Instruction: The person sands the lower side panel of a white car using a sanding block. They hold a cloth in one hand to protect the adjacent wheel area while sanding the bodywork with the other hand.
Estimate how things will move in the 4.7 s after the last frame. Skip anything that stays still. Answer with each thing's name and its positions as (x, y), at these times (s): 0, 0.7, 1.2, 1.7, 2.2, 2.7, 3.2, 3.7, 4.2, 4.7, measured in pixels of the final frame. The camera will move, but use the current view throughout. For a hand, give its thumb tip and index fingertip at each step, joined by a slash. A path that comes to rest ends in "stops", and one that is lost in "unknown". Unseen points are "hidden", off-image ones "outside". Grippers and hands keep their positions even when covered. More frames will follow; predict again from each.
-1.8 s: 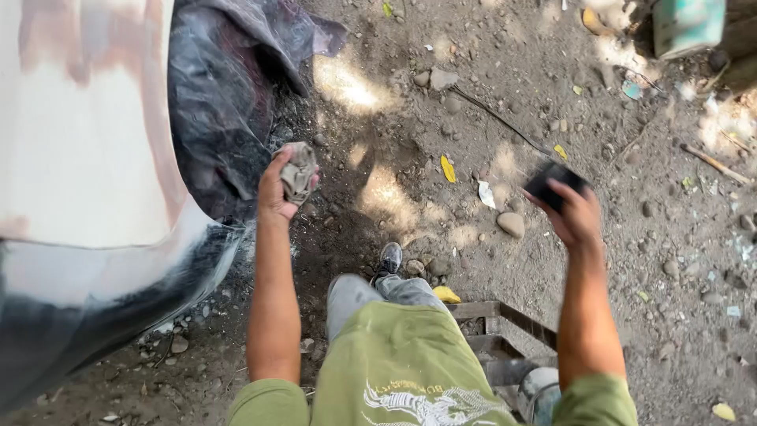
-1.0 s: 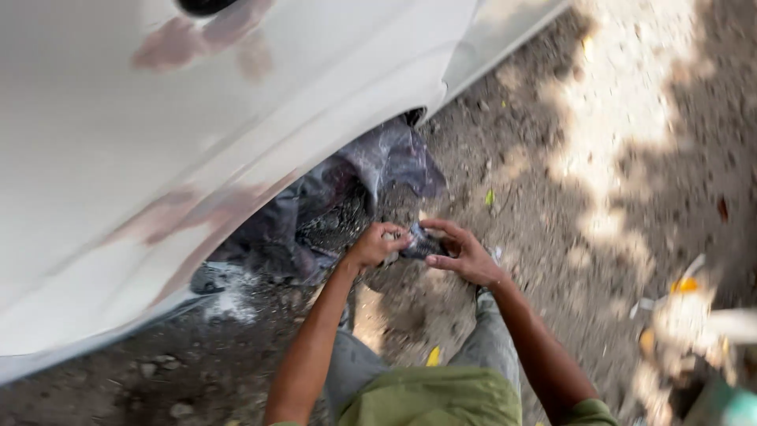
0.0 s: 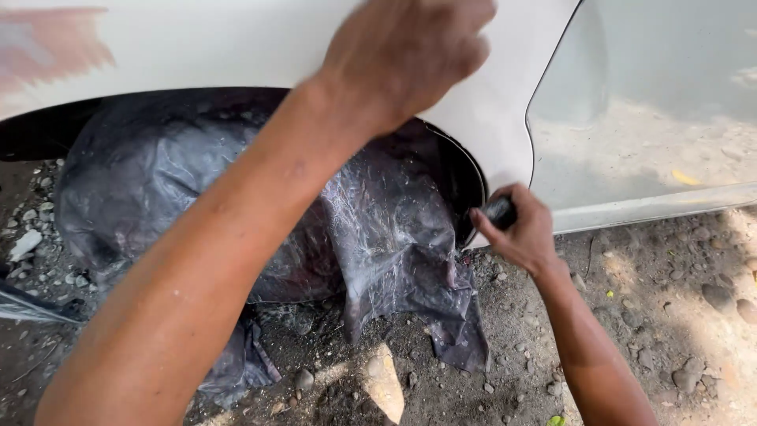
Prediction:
crumpled beige cloth: (410, 287) (369, 279) (401, 352) (403, 353) (401, 349) (406, 347) (404, 338) (402, 350) (401, 338) (398, 343)
folded black sandpaper: (499, 213) (476, 129) (370, 119) (377, 115) (500, 167) (463, 144) (496, 147) (514, 193) (515, 203) (510, 240)
left hand: (452, 36)/(435, 54) (385, 283)/(379, 267) (418, 358)/(409, 343) (416, 361)/(408, 347) (415, 356)/(408, 341) (418, 356)/(410, 342) (415, 350)/(409, 338) (414, 354)/(408, 342) (411, 350)/(406, 339) (416, 347)/(403, 342)
right hand: (475, 214)/(495, 202) (450, 130)/(474, 116) (358, 123)/(374, 108) (365, 119)/(381, 103) (465, 155)/(494, 145) (433, 142)/(461, 131) (472, 143)/(493, 140) (495, 177)/(501, 177) (502, 190)/(510, 190) (488, 223)/(501, 219)

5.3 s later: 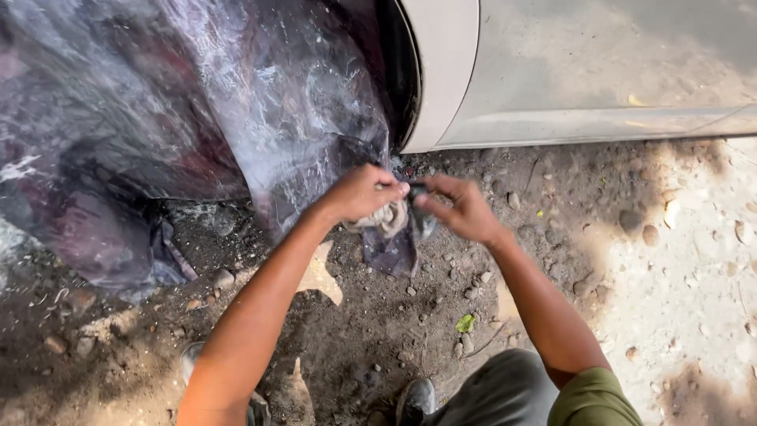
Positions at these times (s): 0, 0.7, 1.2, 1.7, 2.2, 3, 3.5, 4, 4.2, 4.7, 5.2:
crumpled beige cloth: (384, 218) (442, 97) outside hidden hidden (384, 144) (377, 152) (377, 156) (383, 149) (373, 152) (377, 190)
folded black sandpaper: (420, 199) (450, 110) (446, 114) (444, 111) (444, 105) (444, 97) (429, 113) (446, 88) (438, 114) (451, 56) (413, 161)
left hand: (405, 192)/(395, 199) (429, 119)/(417, 85) (517, 10)/(489, 4) (508, 34)/(484, 23) (420, 56)/(411, 69) (388, 153)/(384, 133) (388, 155)/(383, 136) (390, 161)/(386, 146) (389, 157)/(384, 139) (386, 164)/(379, 149) (393, 175)/(382, 169)
right hand: (416, 214)/(413, 191) (436, 99)/(445, 101) (432, 100)/(442, 93) (440, 87)/(455, 69) (441, 78)/(450, 73) (447, 82)/(450, 81) (453, 86)/(459, 90) (463, 59)/(459, 62) (449, 95)/(452, 97) (459, 46)/(460, 41) (440, 144)/(449, 146)

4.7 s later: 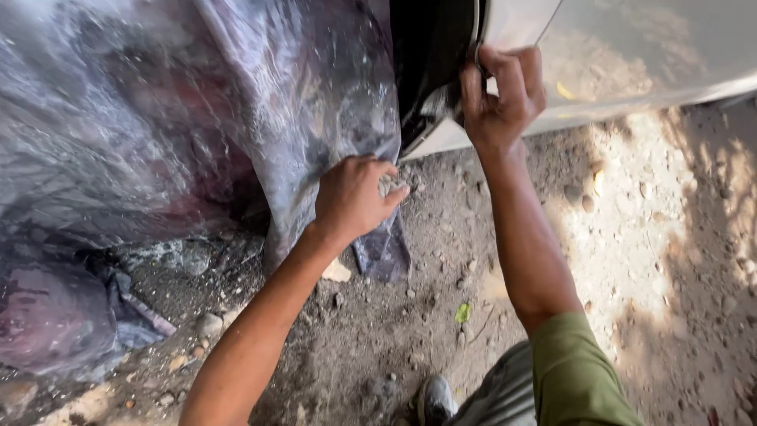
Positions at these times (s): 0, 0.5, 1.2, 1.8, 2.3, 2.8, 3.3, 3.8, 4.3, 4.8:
crumpled beige cloth: (388, 185) (383, 217) (377, 228) (379, 230) (386, 215) (387, 215) (381, 210) (418, 156) (454, 104) (411, 105)
folded black sandpaper: (471, 80) (415, 181) (403, 207) (400, 228) (418, 163) (408, 162) (405, 175) hidden hidden hidden
left hand: (406, 197)/(392, 180) (400, 200)/(382, 194) (393, 215)/(385, 216) (393, 221)/(388, 220) (398, 209)/(389, 213) (398, 204)/(391, 207) (403, 231)/(384, 197) (484, 136)/(463, 146) (472, 129)/(455, 142) (446, 131)/(435, 136)
right hand: (477, 70)/(481, 66) (439, 161)/(447, 161) (401, 225)/(405, 200) (402, 221)/(399, 218) (423, 149)/(427, 153) (424, 148)/(428, 152) (417, 148)/(421, 152) (417, 169)/(418, 172) (410, 172)/(419, 172) (413, 160)/(421, 165)

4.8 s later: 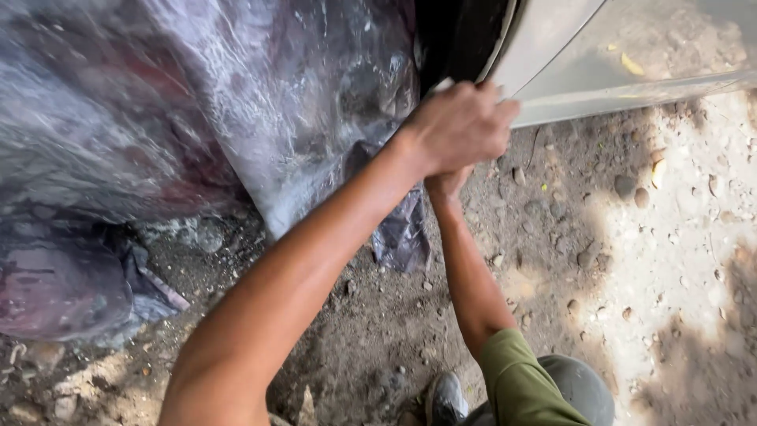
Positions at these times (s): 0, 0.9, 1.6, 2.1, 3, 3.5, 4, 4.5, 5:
crumpled beige cloth: (445, 86) (423, 169) (420, 159) (424, 167) (418, 159) (422, 175) (417, 178) (418, 177) (426, 179)
folded black sandpaper: hidden hidden (448, 137) (456, 132) (486, 101) (463, 133) (455, 148) (450, 146) (461, 133)
left hand: (484, 119)/(470, 125) (415, 155)/(428, 142) (415, 163)/(425, 149) (417, 162)/(428, 151) (407, 166)/(425, 155) (417, 176)/(428, 155) (411, 173)/(424, 153) (407, 176)/(423, 157) (422, 189)/(432, 170)
right hand: (445, 144)/(453, 149) (439, 142)/(444, 141) (450, 129)/(452, 137) (457, 126)/(461, 136) (513, 103)/(515, 115) (481, 102)/(482, 112) (476, 110)/(481, 120) (473, 115)/(479, 120) (489, 112)/(492, 124)

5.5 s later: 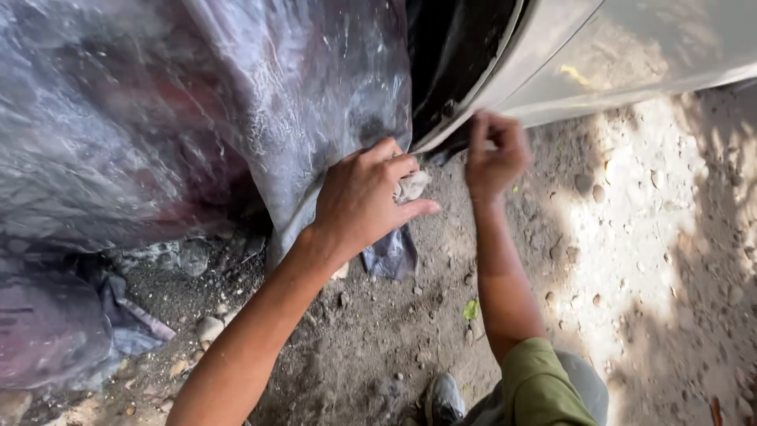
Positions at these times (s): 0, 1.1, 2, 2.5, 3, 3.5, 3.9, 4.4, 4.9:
crumpled beige cloth: (410, 186) (419, 225) (412, 199) (410, 201) (411, 197) (417, 197) (418, 201) (425, 196) (418, 180)
folded black sandpaper: (458, 141) (444, 214) (472, 124) (469, 128) (467, 120) (475, 121) (468, 126) (461, 127) (524, 48)
left hand: (428, 203)/(412, 177) (441, 208)/(420, 212) (432, 188)/(418, 192) (434, 193)/(420, 195) (436, 224)/(418, 177) (416, 214)/(415, 189) (416, 214)/(419, 185) (420, 218)/(424, 182) (410, 214)/(414, 187)
right hand: (472, 124)/(474, 128) (446, 207)/(445, 206) (471, 118)/(483, 117) (470, 118)/(480, 121) (465, 122)/(478, 126) (467, 122)/(480, 125) (467, 124)/(480, 126) (463, 116)/(479, 112) (520, 59)/(533, 68)

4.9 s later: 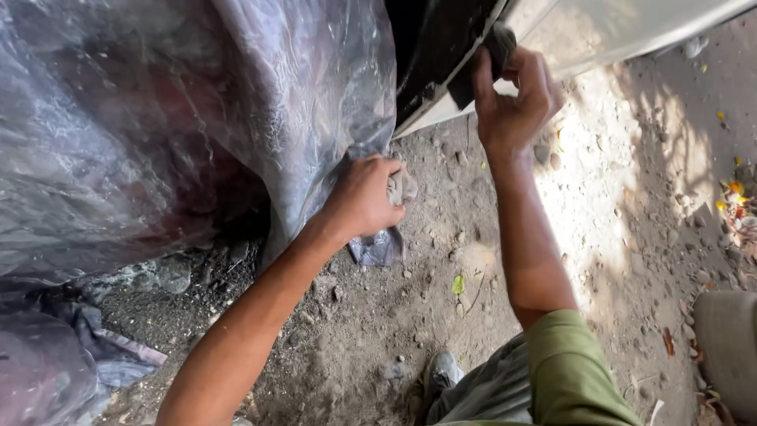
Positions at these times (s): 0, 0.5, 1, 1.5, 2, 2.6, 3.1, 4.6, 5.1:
crumpled beige cloth: (401, 187) (407, 191) (404, 185) (409, 189) (407, 189) (413, 188) (416, 191) (406, 192) (406, 186)
folded black sandpaper: (485, 62) (466, 85) (495, 35) (471, 68) (499, 19) outside (518, 2) (488, 66) (463, 101)
left hand: (397, 220)/(398, 194) (401, 215)/(404, 196) (397, 219)/(401, 197) (399, 215)/(404, 194) (400, 214)/(405, 196) (400, 209)/(405, 187) (406, 213)/(411, 193) (397, 214)/(398, 195) (423, 211)/(406, 182)
right hand: (483, 72)/(495, 78) (485, 62)/(490, 68) (513, 19)/(522, 31) (493, 44)/(496, 47) (510, 2)/(516, 15) outside outside (507, 46)/(510, 60) (471, 92)/(478, 97)

